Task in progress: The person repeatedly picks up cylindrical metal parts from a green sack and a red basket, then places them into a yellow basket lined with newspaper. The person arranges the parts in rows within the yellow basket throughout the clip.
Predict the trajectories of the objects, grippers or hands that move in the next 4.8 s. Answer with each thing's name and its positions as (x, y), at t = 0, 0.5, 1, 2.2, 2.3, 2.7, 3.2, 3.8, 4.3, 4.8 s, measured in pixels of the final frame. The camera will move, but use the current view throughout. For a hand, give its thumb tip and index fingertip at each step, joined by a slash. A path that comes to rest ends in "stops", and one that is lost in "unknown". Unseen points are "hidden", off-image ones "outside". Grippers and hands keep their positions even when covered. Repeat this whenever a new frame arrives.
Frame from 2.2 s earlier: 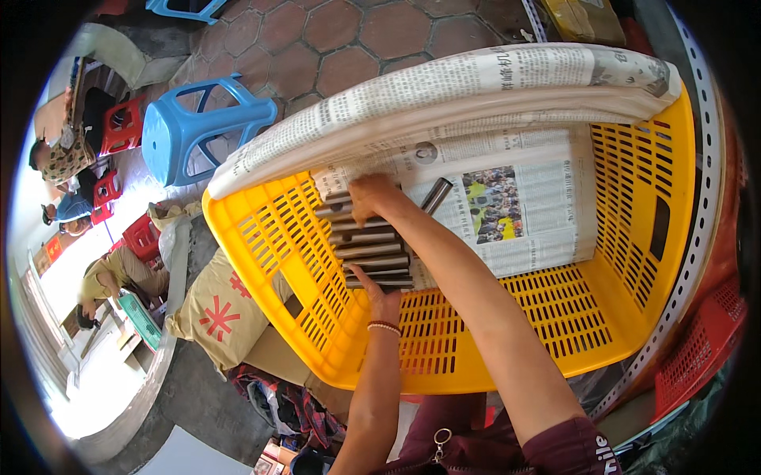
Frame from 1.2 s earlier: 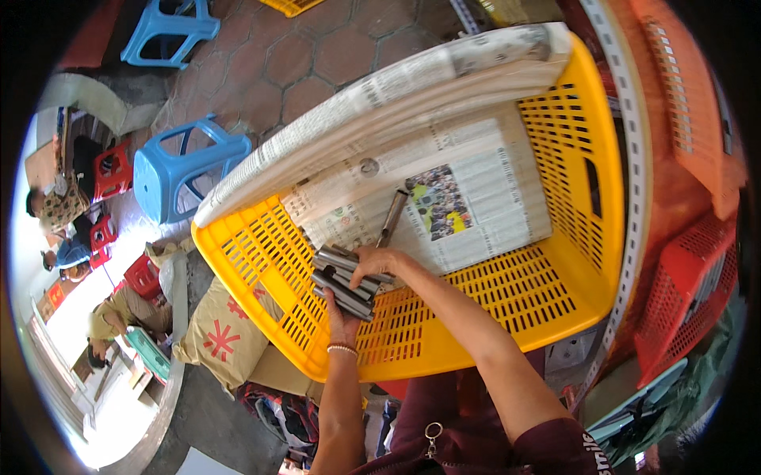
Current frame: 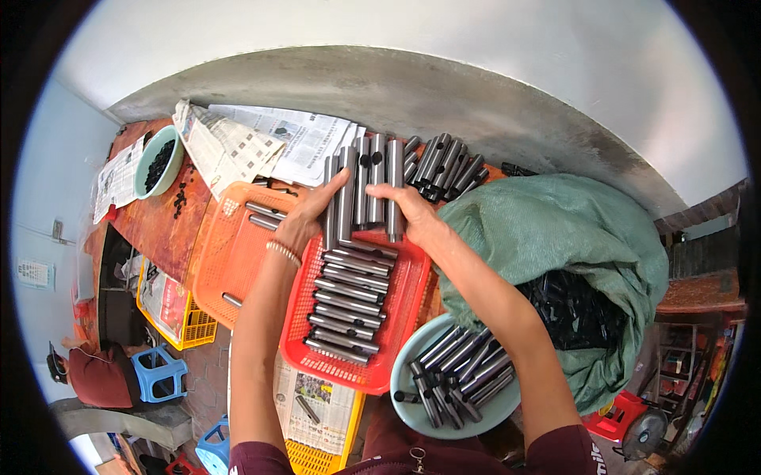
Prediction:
bunch of metal tubes: (363, 188) (399, 154) (400, 156) hidden hidden hidden hidden hidden hidden hidden
single metal tube: (308, 410) (308, 410) (308, 410) (308, 410) (308, 410) (310, 402) (328, 426) (312, 432) (312, 443) (311, 448)
left hand: (341, 176)/(349, 185) (393, 131)/(388, 150) (390, 143)/(370, 146) (301, 443)/(300, 439) (313, 429)/(311, 426) (319, 403)/(310, 402) (335, 425)/(330, 425) (320, 429)/(317, 430) (321, 440)/(319, 442) (319, 444)/(317, 447)
right hand: (366, 193)/(362, 193) (398, 151)/(399, 159) (407, 175)/(426, 162) (314, 411)/(313, 402) (328, 402)/(328, 395) (309, 376)/(303, 370) (358, 376)/(352, 379) (351, 383)/(350, 385) (284, 383)/(266, 380) (235, 368)/(231, 370)

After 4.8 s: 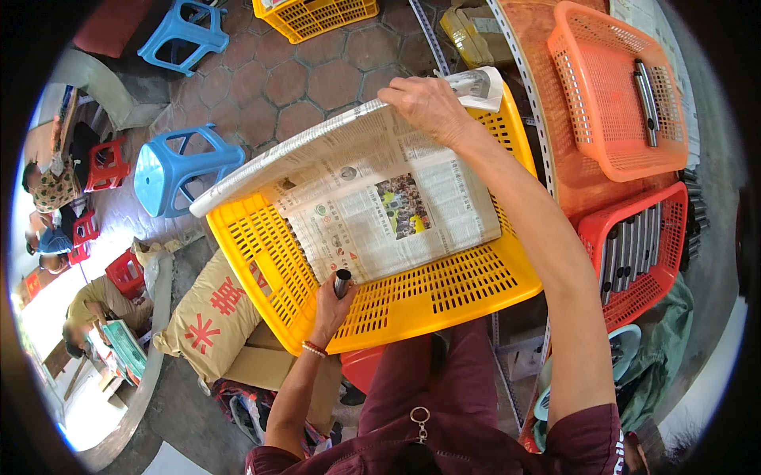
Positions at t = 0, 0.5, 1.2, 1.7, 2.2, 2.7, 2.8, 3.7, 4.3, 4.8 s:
single metal tube: (341, 284) (338, 282) (368, 309) (385, 298) (401, 306) (556, 296) (616, 322) hidden hidden hidden
large newspaper sheet: (345, 140) outside hidden hidden (680, 61) (698, 154) stops
left hand: (355, 285)/(347, 285) (355, 282)/(347, 279) (375, 305)/(365, 303) (387, 298)/(377, 295) (396, 303)/(386, 302) (513, 305)/(517, 283) (554, 317)/(558, 293) (365, 285)/(362, 273) (354, 193)/(340, 168) (360, 219)/(361, 215)

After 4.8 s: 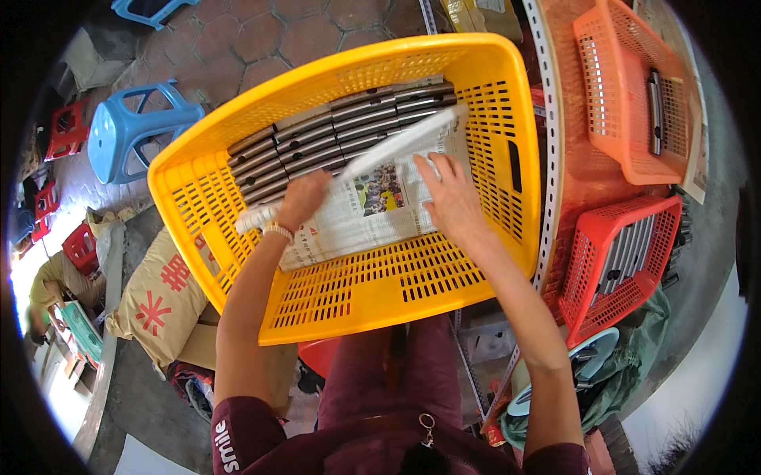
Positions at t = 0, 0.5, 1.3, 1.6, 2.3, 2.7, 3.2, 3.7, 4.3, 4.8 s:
newspaper sheet with colour photo: (360, 196) (389, 302) (394, 277) stops
bunch of metal tubes: (424, 101) (424, 101) (424, 101) (441, 151) (449, 166) (444, 164) (443, 173) (443, 179) (444, 173) (426, 168)
left hand: (324, 189)/(326, 184) (344, 365)/(353, 358) (392, 154)/(382, 123) (436, 131)/(429, 89) (432, 154)/(424, 115) (433, 161)/(420, 128) (436, 172)/(424, 144) (434, 184)/(421, 162) (435, 173)/(427, 161) (412, 163)/(413, 145)
right hand: (432, 198)/(420, 166) (454, 352)/(451, 346) (418, 215)/(418, 226) (423, 197)/(430, 221) (428, 198)/(434, 201) (424, 208)/(432, 207) (446, 196)/(440, 199) (433, 199)/(436, 198) (433, 195)/(434, 192) (416, 191)/(414, 176)

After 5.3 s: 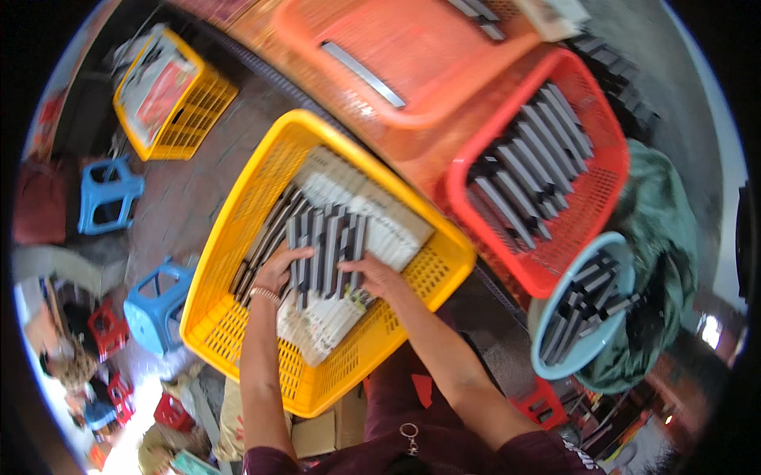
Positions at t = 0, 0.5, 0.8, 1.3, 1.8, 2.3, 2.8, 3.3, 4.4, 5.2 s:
bunch of metal tubes: (327, 252) (373, 291) (598, 180) (648, 121) (639, 124) (633, 127) (654, 135) hidden hidden hidden
left hand: (313, 253)/(312, 234) (327, 293)/(323, 251) (563, 165)/(526, 134) (650, 108)/(632, 104) (641, 109)/(618, 102) (620, 115)/(615, 82) (651, 155)/(649, 109) (636, 201)/(642, 167) (653, 154)/(654, 167) (614, 188)/(610, 186)
right hand: (338, 266)/(338, 247) (402, 324)/(383, 263) (620, 233)/(594, 174) (655, 141)/(641, 126) (649, 132)/(641, 129) (661, 144)/(646, 138) (657, 237)/(672, 189) (690, 220)/(687, 210) (668, 182)/(660, 173) (653, 264)/(660, 255)

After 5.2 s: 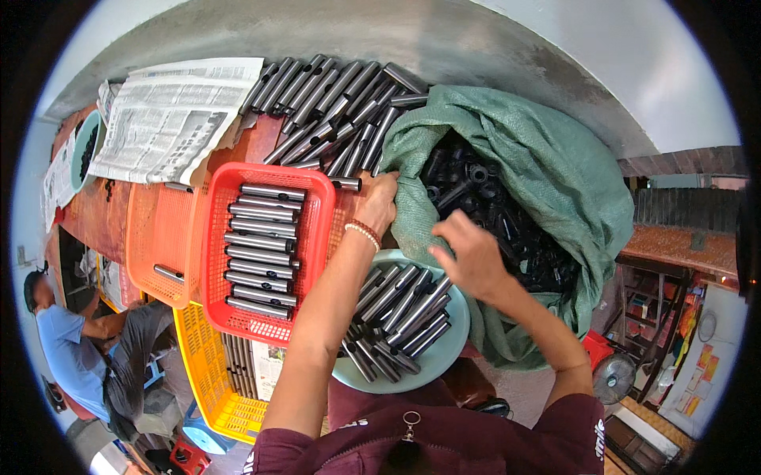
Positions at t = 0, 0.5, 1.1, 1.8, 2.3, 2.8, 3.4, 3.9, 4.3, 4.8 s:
bunch of metal tubes: hidden hidden (218, 359) (218, 359) (225, 362) (230, 357) (236, 355) (248, 354) (251, 356) (248, 361)
left hand: (399, 174)/(400, 171) (379, 240)/(361, 210) (263, 371)/(260, 368) (282, 341)/(286, 343) (288, 334)/(311, 329) (282, 340)/(296, 333) (278, 346)/(289, 338) (274, 354)/(284, 342) (271, 357)/(280, 343) (264, 363)/(274, 349)
right hand: (438, 246)/(441, 230) (458, 251)/(451, 235) (262, 358)/(261, 348) (305, 354)/(309, 341) (236, 329)/(221, 327) (239, 333)/(227, 324) (249, 331)/(247, 326) (266, 338)/(265, 333) (270, 346)/(271, 336) (263, 353)/(261, 346)

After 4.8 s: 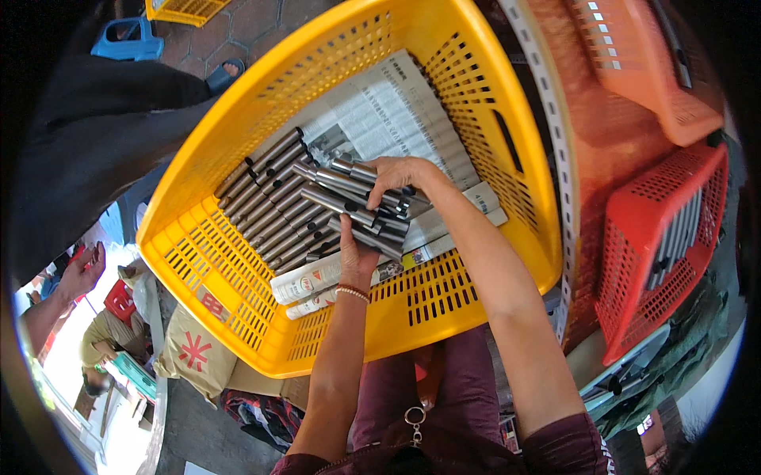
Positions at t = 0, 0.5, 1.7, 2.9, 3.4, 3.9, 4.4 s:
newspaper sheet with colour photo: (392, 259) (392, 259) (392, 259) (392, 259) (392, 259) (353, 246) (386, 274)
bunch of metal tubes: (357, 208) (381, 319) (715, 268) (730, 296) hidden hidden hidden
left hand: (339, 214)/(360, 203) (289, 283)/(317, 228) (719, 247)/(705, 217) (720, 298)/(730, 274) (354, 274)/(350, 257) (346, 213)/(339, 191) (375, 280)/(376, 279)
right hand: (373, 209)/(357, 186) (414, 346)/(368, 193) (714, 271)/(710, 255) (726, 324)/(730, 313) (452, 271)/(457, 259) (402, 235)/(411, 232) (359, 194)/(362, 191)

